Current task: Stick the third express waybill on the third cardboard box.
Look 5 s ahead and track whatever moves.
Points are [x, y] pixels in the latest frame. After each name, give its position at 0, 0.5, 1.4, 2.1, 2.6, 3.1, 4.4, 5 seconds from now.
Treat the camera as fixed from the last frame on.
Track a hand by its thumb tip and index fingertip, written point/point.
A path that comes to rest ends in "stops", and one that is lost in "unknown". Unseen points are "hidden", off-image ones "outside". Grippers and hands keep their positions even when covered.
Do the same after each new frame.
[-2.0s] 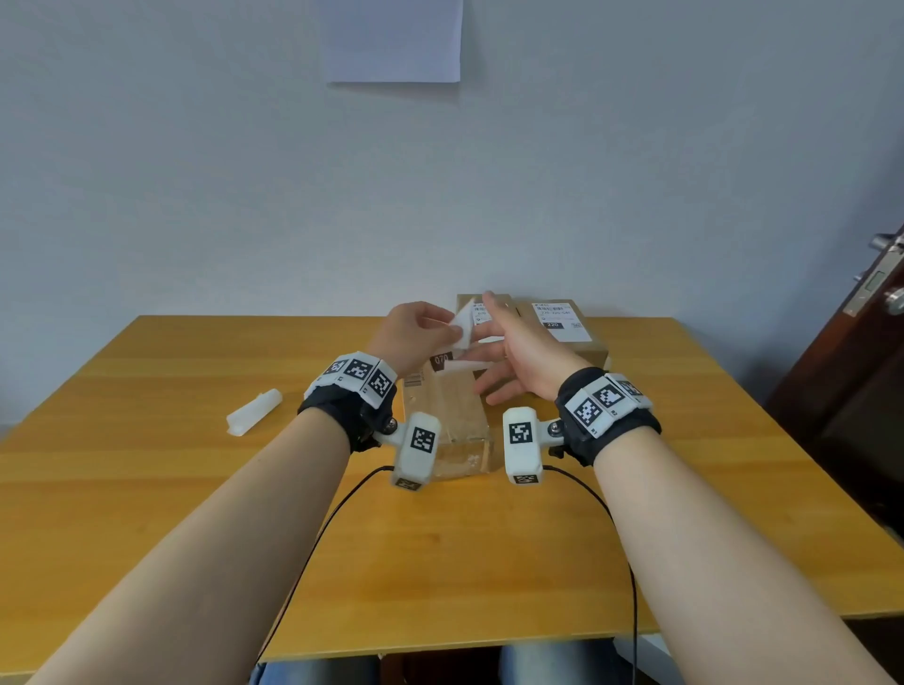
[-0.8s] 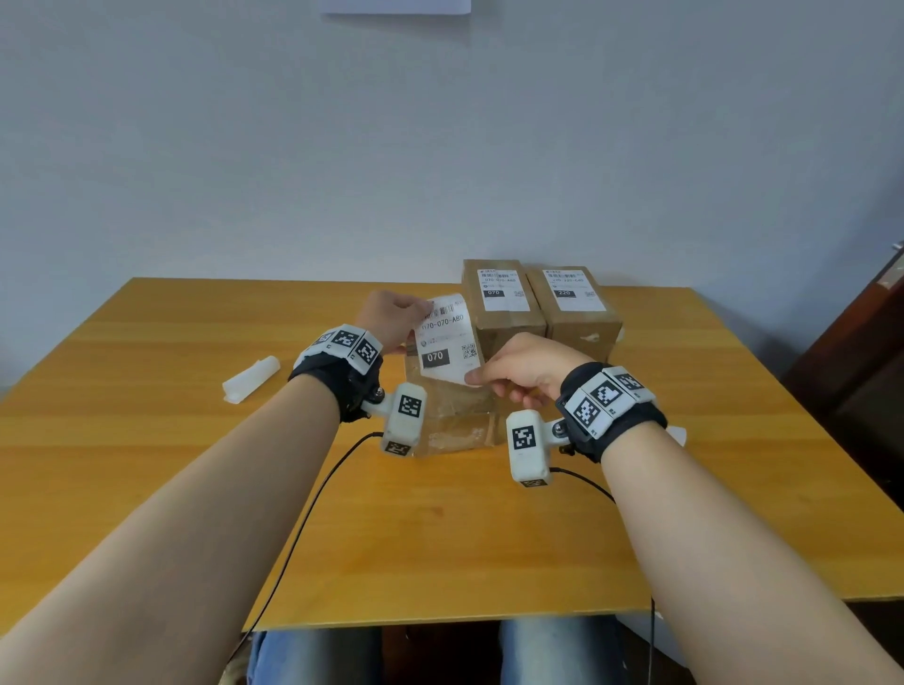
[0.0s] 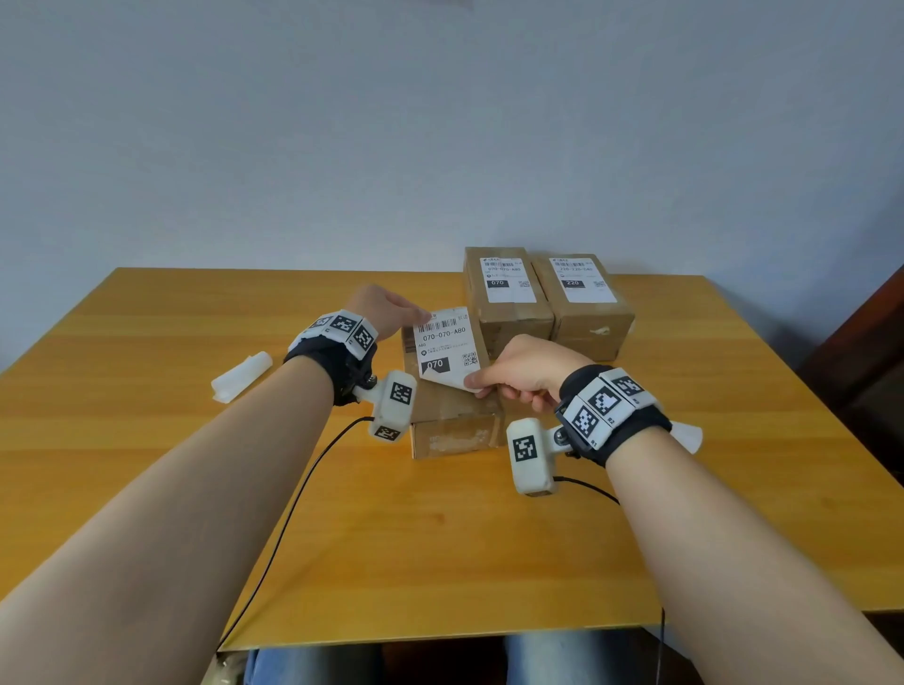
white printed express waybill: [446, 347] [447, 348] [447, 351] [449, 352] [442, 391] [434, 408] [453, 403] [464, 385]
brown cardboard box: [452, 390] [452, 390] [452, 390] [452, 390] [433, 421] [431, 441] [443, 434] [453, 416]
left hand: [432, 312]/[425, 317] [432, 314]/[424, 318] [431, 320]/[428, 319] [437, 354]/[409, 333] [430, 373]/[407, 348] [407, 432]/[418, 364] [402, 449]/[430, 397] [411, 415]/[423, 380]
right hand: [469, 380]/[483, 399] [467, 382]/[484, 397] [465, 381]/[482, 393] [460, 386]/[483, 387] [466, 325]/[485, 357] [419, 339]/[456, 323] [452, 350]/[507, 330] [483, 308]/[524, 296]

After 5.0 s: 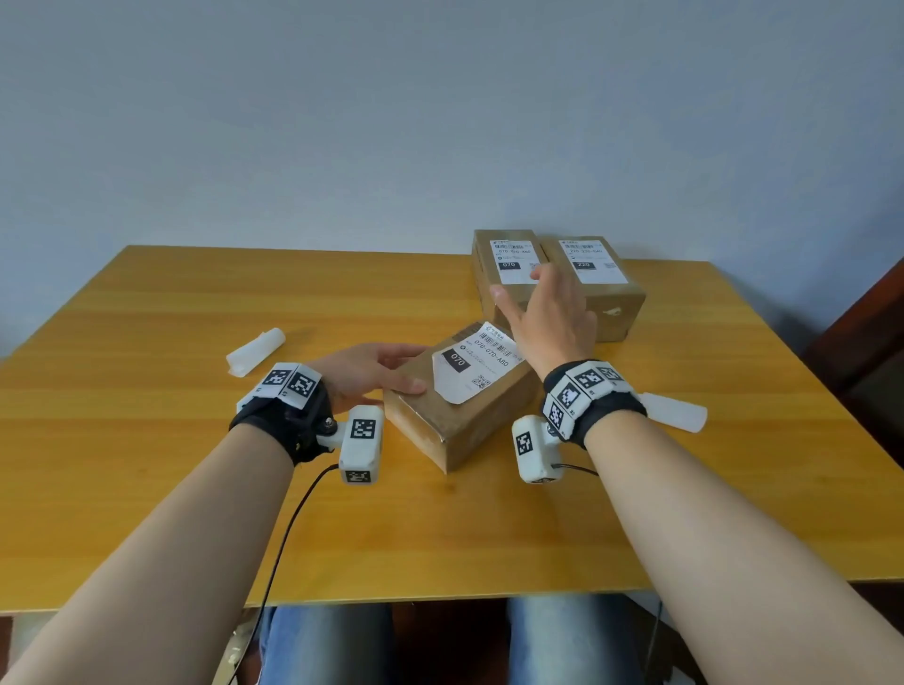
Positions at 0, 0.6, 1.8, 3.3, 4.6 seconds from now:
white printed express waybill: [476, 362] [469, 366] [470, 355] [508, 348] [500, 356]
brown cardboard box: [465, 391] [459, 389] [464, 383] [490, 343] [483, 352]
left hand: [424, 390]/[436, 357] [429, 376]/[428, 358] [431, 367]/[423, 362] [441, 355]/[448, 304] [473, 333]/[417, 280]
right hand: [496, 286]/[535, 276] [448, 319]/[498, 301] [480, 323]/[519, 310] [577, 255]/[561, 293] [527, 289]/[544, 313]

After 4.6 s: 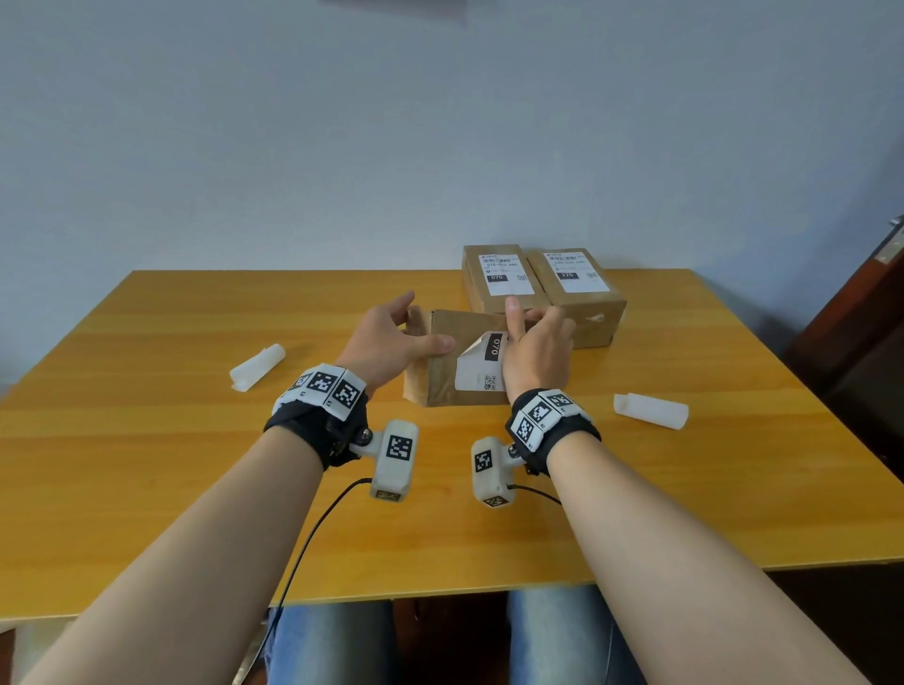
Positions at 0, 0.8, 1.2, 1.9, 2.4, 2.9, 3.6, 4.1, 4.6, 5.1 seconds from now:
white printed express waybill: [489, 362] [492, 368] [481, 362] [481, 369] [482, 350] [476, 293] [464, 337] [466, 349] [474, 316] [468, 299]
brown cardboard box: [473, 359] [473, 360] [464, 355] [463, 359] [462, 345] [463, 306] [455, 347] [456, 355] [464, 320] [462, 312]
left hand: [462, 340]/[409, 293] [445, 340]/[416, 287] [447, 322]/[412, 279] [456, 333]/[426, 283] [436, 316]/[400, 284] [422, 337]/[390, 305] [441, 317]/[417, 305] [440, 335]/[422, 313] [465, 323]/[430, 325] [449, 311]/[437, 318]
right hand: [512, 298]/[530, 321] [570, 297]/[543, 326] [496, 276]/[499, 312] [506, 286]/[508, 335] [544, 259]/[529, 285] [494, 271]/[514, 272] [461, 294]/[479, 273] [479, 282]/[471, 293] [513, 261]/[503, 284] [502, 267]/[522, 274]

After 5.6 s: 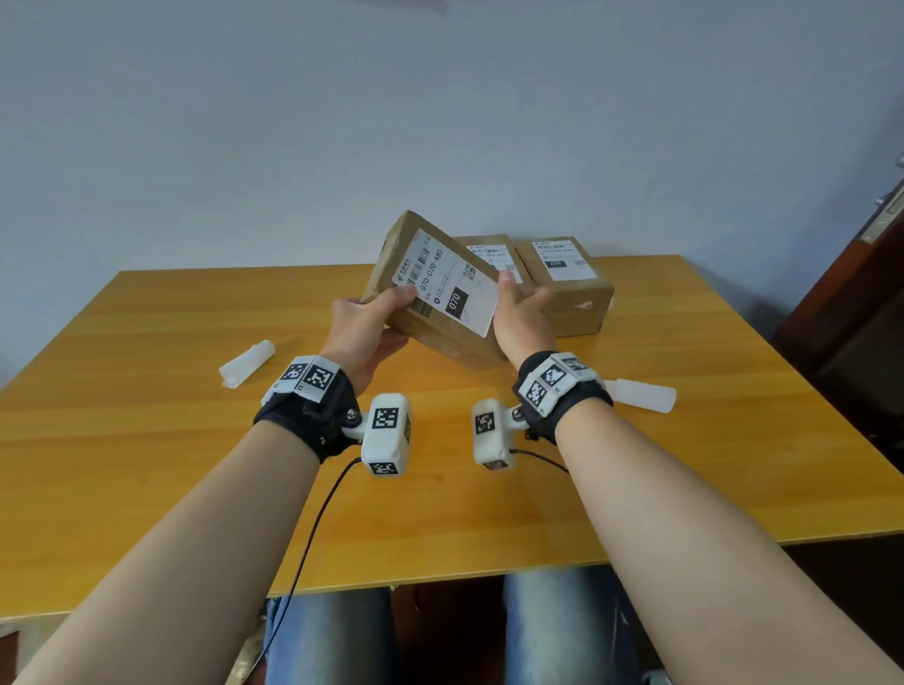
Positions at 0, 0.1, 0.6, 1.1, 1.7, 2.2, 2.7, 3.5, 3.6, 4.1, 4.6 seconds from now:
white printed express waybill: [448, 281] [454, 288] [476, 301] [480, 303] [479, 310] [476, 304] [494, 297] [479, 295] [481, 297] [472, 298] [525, 302]
brown cardboard box: [441, 288] [445, 295] [467, 305] [472, 306] [469, 313] [461, 308] [478, 299] [467, 298] stops
left hand: [420, 287]/[390, 297] [430, 295]/[389, 302] [451, 319]/[434, 322] [464, 336]/[435, 319] [437, 347]/[422, 322] [455, 336]/[408, 318] [484, 338]/[438, 313] [448, 330]/[419, 311] [447, 323]/[420, 315] [457, 316]/[439, 318] [458, 324]/[439, 328]
right hand: [507, 273]/[522, 297] [514, 272]/[510, 306] [518, 255]/[530, 261] [518, 248]/[548, 250] [553, 245]/[541, 275] [519, 259]/[537, 268] [536, 243]/[549, 258] [560, 251]/[569, 259] [558, 253]/[565, 257] [485, 233]/[507, 228] [443, 245]/[456, 236]

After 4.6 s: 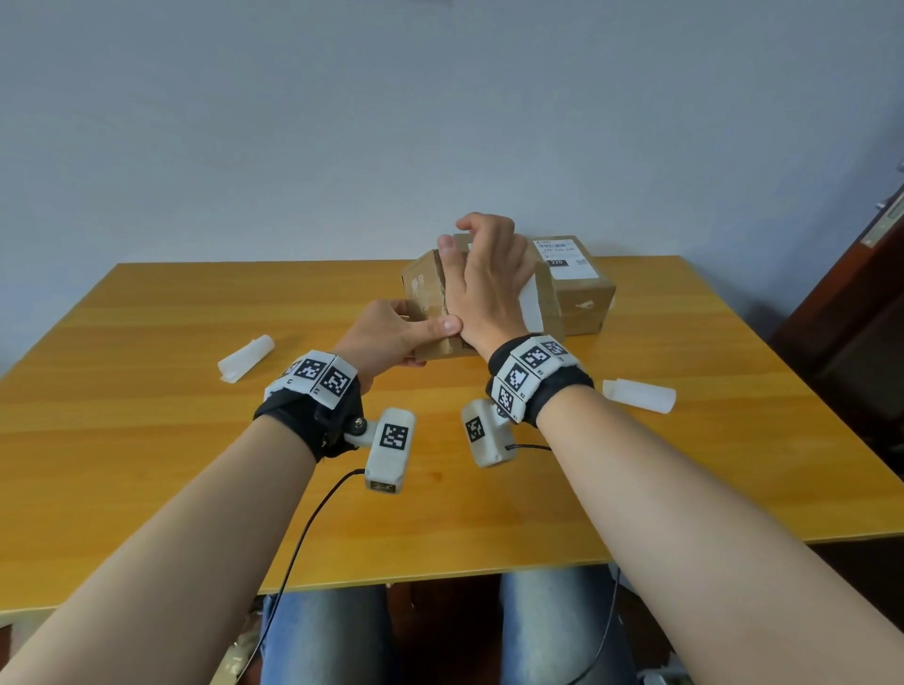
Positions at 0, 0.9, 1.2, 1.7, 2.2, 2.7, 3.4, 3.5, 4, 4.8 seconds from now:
white printed express waybill: [527, 301] [467, 335] [465, 339] [469, 336] [455, 308] [431, 353] [419, 329] [417, 330] [415, 349] [438, 345]
brown cardboard box: [466, 297] [458, 329] [454, 336] [457, 326] [447, 305] [433, 349] [423, 339] [424, 343] [425, 365] [442, 361]
left hand: [460, 321]/[440, 325] [430, 322]/[419, 292] [426, 306]/[428, 291] [438, 324]/[418, 281] [410, 319]/[392, 285] [430, 324]/[383, 284] [403, 276]/[395, 302] [402, 283]/[400, 314] [401, 323]/[407, 325] [402, 322]/[405, 326]
right hand: [446, 241]/[459, 233] [446, 245]/[452, 248] [429, 271]/[453, 249] [471, 242]/[485, 282] [512, 245]/[494, 284] [454, 290]/[465, 311] [423, 280]/[429, 298] [423, 277]/[426, 291] [438, 252]/[408, 263] [464, 245]/[456, 261]

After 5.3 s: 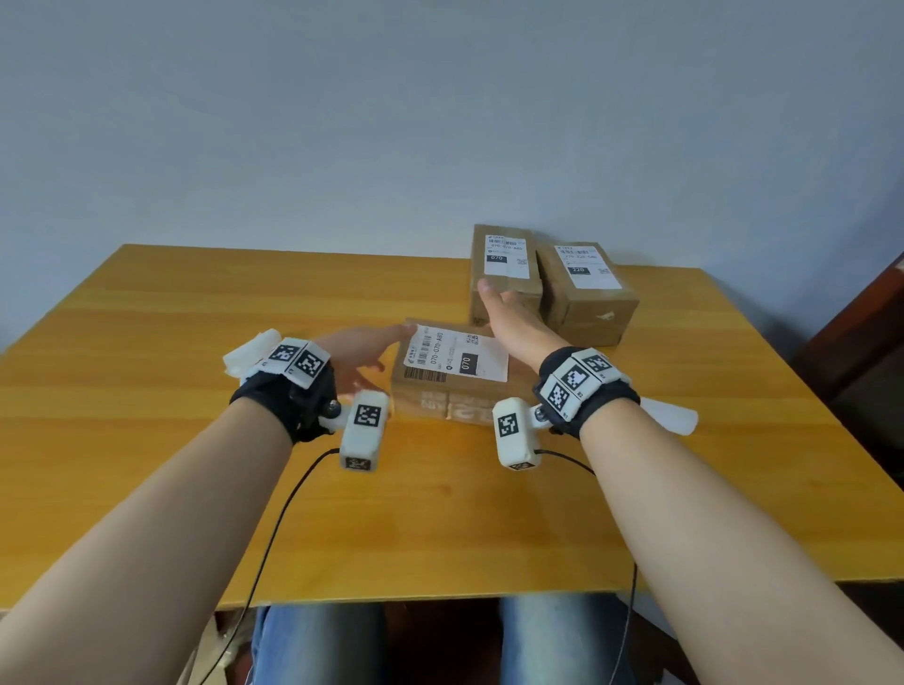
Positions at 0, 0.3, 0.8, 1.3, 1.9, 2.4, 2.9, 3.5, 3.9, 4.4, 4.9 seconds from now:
white printed express waybill: [458, 353] [436, 352] [427, 364] [431, 367] [434, 364] [437, 358] [443, 385] [466, 375] [429, 341] [403, 293] [429, 263]
brown cardboard box: [460, 373] [431, 379] [420, 392] [423, 392] [428, 390] [432, 386] [441, 410] [456, 400] [425, 368] [406, 318] [430, 286]
left hand: [421, 332]/[397, 344] [411, 306]/[387, 298] [410, 366]/[407, 339] [415, 366]/[410, 352] [413, 362]/[415, 350] [432, 386]/[411, 372] [419, 407]/[427, 367] [433, 401]/[422, 372] [399, 362]/[373, 369] [409, 311]/[382, 339] [437, 273]/[395, 288]
right hand: [485, 277]/[489, 317] [493, 280]/[497, 306] [455, 263]/[408, 274] [398, 293]/[372, 303] [430, 294]/[411, 293] [448, 271]/[431, 271] [440, 289]/[409, 303] [490, 265]/[475, 283] [496, 323]/[506, 331] [550, 282]/[541, 282] [588, 284]/[622, 275]

